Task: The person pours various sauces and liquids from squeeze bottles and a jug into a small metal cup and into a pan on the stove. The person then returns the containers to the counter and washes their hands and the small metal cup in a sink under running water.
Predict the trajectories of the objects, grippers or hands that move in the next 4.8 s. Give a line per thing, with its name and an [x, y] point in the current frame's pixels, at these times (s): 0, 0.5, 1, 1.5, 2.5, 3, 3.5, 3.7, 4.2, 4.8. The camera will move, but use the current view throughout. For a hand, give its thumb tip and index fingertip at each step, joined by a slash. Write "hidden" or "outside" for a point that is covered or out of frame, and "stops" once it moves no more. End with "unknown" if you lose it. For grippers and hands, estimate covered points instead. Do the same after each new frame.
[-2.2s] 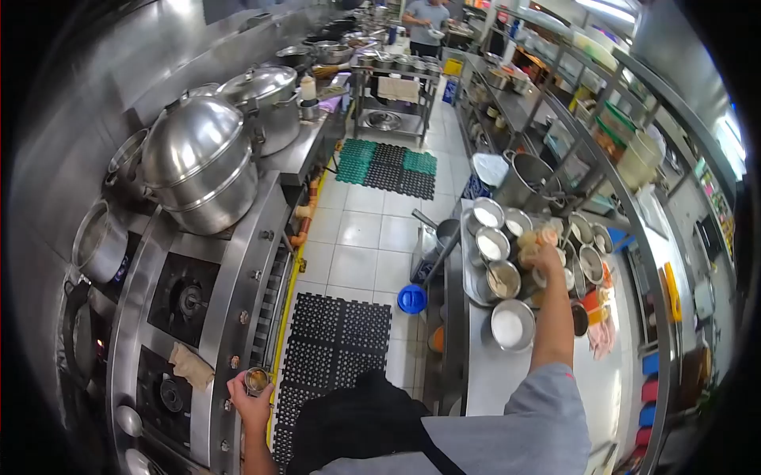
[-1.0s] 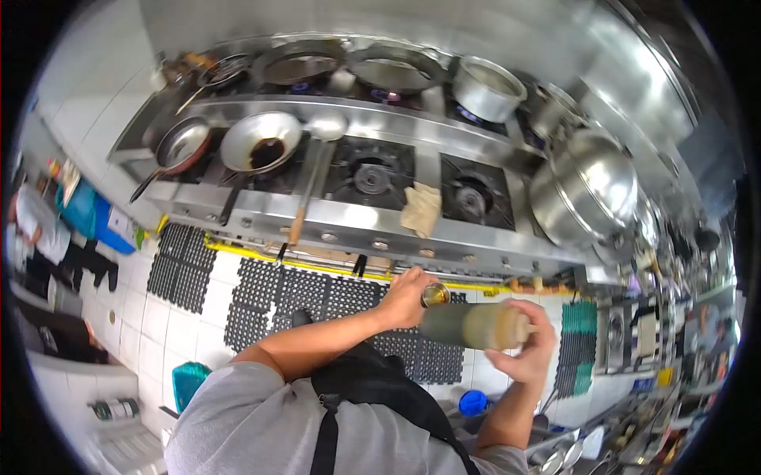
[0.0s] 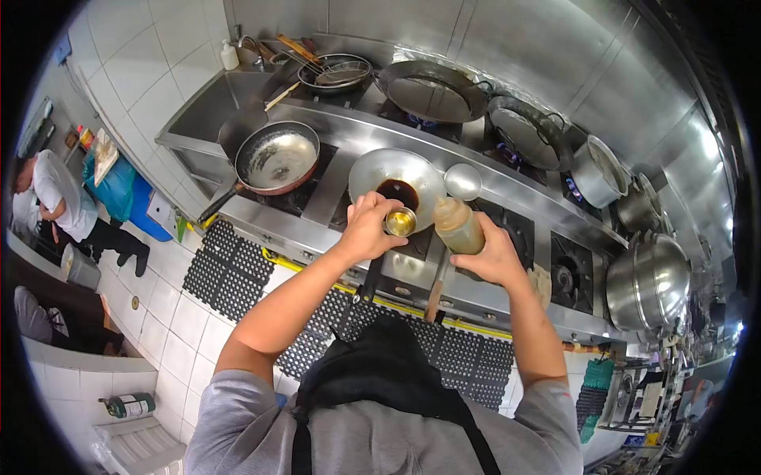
squeeze bottle of dark sauce: [459, 228] [437, 196] [428, 192] [425, 191] [425, 191] [425, 192] [427, 192] [428, 193] [427, 200] [430, 209]
small metal cup: [401, 222] [396, 190] [389, 188] [391, 188] [392, 189] [392, 190] [393, 191] [392, 192] [390, 190] [390, 174]
left hand: [402, 243]/[400, 207] [395, 209]/[398, 179] [386, 205]/[391, 177] [387, 203]/[394, 178] unknown
right hand: [455, 256]/[466, 216] [451, 210]/[449, 195] [445, 199]/[445, 193] [439, 201]/[443, 196] [443, 198]/[446, 195] [444, 201]/[446, 198] [446, 201]/[447, 198] [445, 202]/[447, 199] [438, 214]/[442, 207] [428, 228]/[437, 217]

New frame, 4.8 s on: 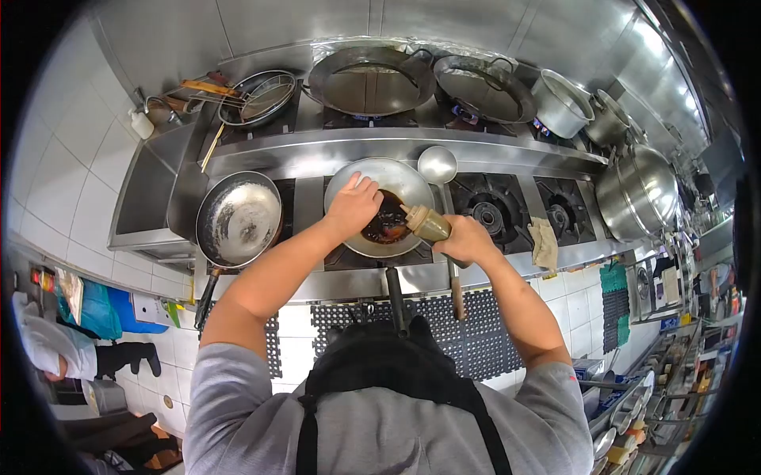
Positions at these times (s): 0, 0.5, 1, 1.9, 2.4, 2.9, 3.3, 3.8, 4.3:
squeeze bottle of dark sauce: [432, 226] [433, 227] [425, 226] [417, 220] stops
small metal cup: [371, 199] [372, 206] [384, 222] stops
left hand: [367, 210]/[374, 196] [372, 221]/[370, 198] [388, 240]/[381, 211] stops
right hand: [438, 247]/[440, 229] [446, 245]/[448, 230] [448, 233]/[447, 225] [441, 225]/[440, 217] stops

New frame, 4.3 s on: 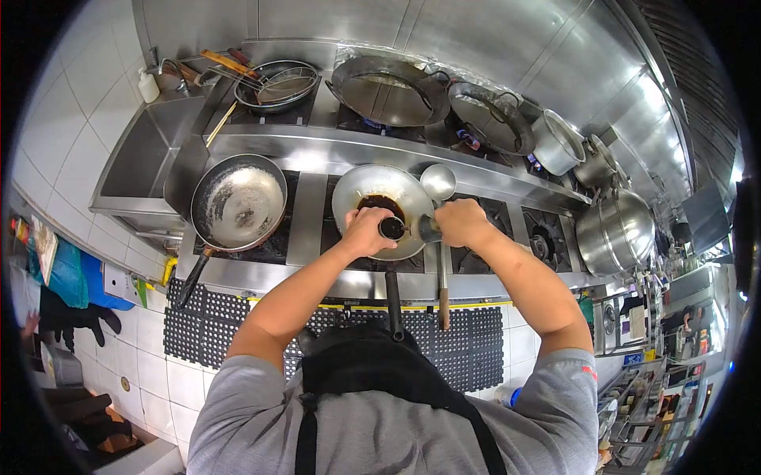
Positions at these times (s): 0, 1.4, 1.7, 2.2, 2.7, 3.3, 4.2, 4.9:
squeeze bottle of dark sauce: [429, 229] [495, 295] [508, 319] [491, 427] [503, 470] outside [593, 435] [625, 446]
small metal cup: [391, 228] [400, 186] [393, 188] [382, 193] [496, 308] [554, 383] [600, 342] [619, 329]
left hand: [393, 247]/[390, 216] [398, 207]/[401, 202] [435, 180]/[445, 173] [389, 204]/[380, 185] [494, 323]/[502, 297] [547, 393]/[557, 378] [596, 351]/[603, 338] [616, 337]/[621, 326]
right hand: [452, 232]/[450, 228] [485, 305]/[488, 289] [498, 329]/[501, 310] [481, 431]/[493, 412] [497, 474]/[515, 458] outside [598, 431]/[592, 432] [625, 439]/[628, 448]

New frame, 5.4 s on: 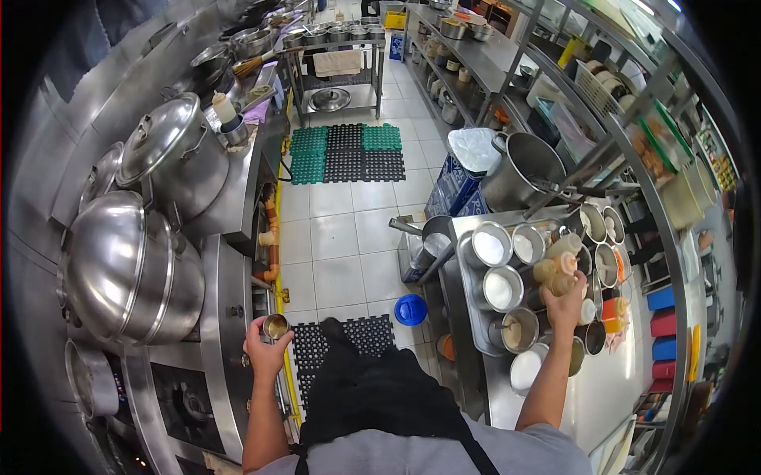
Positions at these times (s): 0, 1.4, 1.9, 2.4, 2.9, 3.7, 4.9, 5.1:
small metal cup: [275, 327] [319, 78] [333, 52] [363, 37] [370, 61] [375, 56] [318, 107] [317, 114]
large translucent plastic jug: hidden hidden [441, 92] [441, 92] [439, 89] [412, 95] [275, 61] [235, 46]
white jug cap: hidden hidden hidden hidden hidden [427, 83] [261, 37] [224, 8]
left hand: [289, 334]/[265, 320] [319, 93]/[312, 84] [336, 63]/[331, 57] [362, 51]/[356, 45] [367, 73]/[359, 69] [375, 68]/[366, 64] [323, 119]/[317, 124] [318, 127]/[318, 131]
right hand: [548, 288]/[577, 271] outside outside [415, 52]/[415, 55] [432, 84]/[438, 89] [424, 83]/[419, 86] [269, 42]/[268, 45] [231, 12]/[220, 20]

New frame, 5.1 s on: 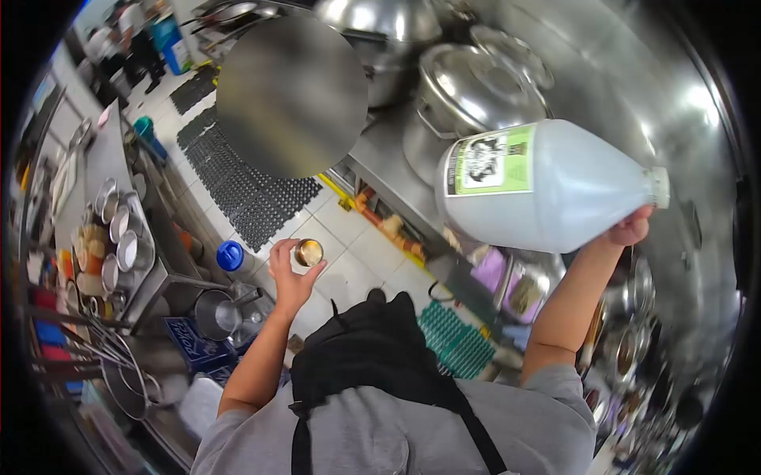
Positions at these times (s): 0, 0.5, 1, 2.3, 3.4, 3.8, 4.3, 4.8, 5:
small metal cup: [308, 253] [246, 232] [177, 187] [113, 142] stops
large translucent plastic jug: [541, 186] [328, 60] [174, 22] [157, 72] [147, 92] [145, 97] [142, 94] [150, 89] [151, 89]
white jug cap: [658, 188] outside outside [155, 54] hidden hidden hidden [131, 83] [131, 84]
left hand: [319, 262]/[298, 243] [260, 232]/[231, 229] [185, 184]/[165, 183] [118, 136]/[108, 142] [130, 84]/[128, 84] [128, 86]/[124, 87] [128, 89]/[125, 87] [133, 84]/[130, 83] [134, 82]/[128, 85]
right hand: [648, 213]/[627, 173] outside outside [156, 60]/[160, 60] [137, 90]/[139, 91] [135, 94]/[138, 93] [132, 93]/[138, 90] [136, 87]/[142, 87] [136, 87]/[142, 87]

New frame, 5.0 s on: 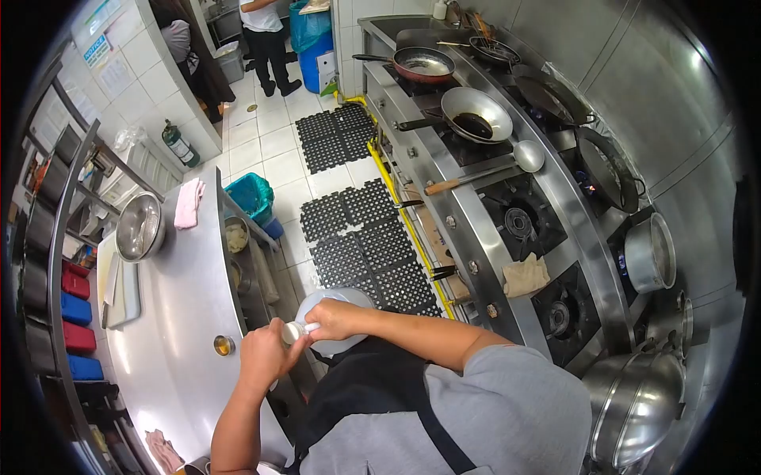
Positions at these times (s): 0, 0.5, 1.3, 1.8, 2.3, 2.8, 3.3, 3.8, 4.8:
small metal cup: [224, 346] [221, 344] [216, 341] [271, 160] [424, 86] [465, 80] [479, 83] [478, 86] [479, 89]
large translucent plastic jug: [335, 323] [318, 330] [357, 281] [423, 183] [462, 109] [486, 95] [502, 99] stops
white jug cap: [290, 332] [207, 344] [215, 380] hidden hidden hidden hidden hidden hidden
left hand: [304, 340]/[281, 335] [218, 345]/[204, 336] [226, 340]/[206, 337] [284, 165]/[268, 148] [420, 92]/[429, 74] [458, 83]/[470, 73] [471, 86]/[483, 77] [470, 87]/[483, 79] [470, 91]/[482, 84]
right hand: [309, 345]/[318, 332] [309, 338]/[320, 326] [363, 267]/[365, 262] [422, 172]/[426, 172] [452, 93]/[462, 103] [473, 76]/[484, 87] [484, 83]/[495, 91] stops

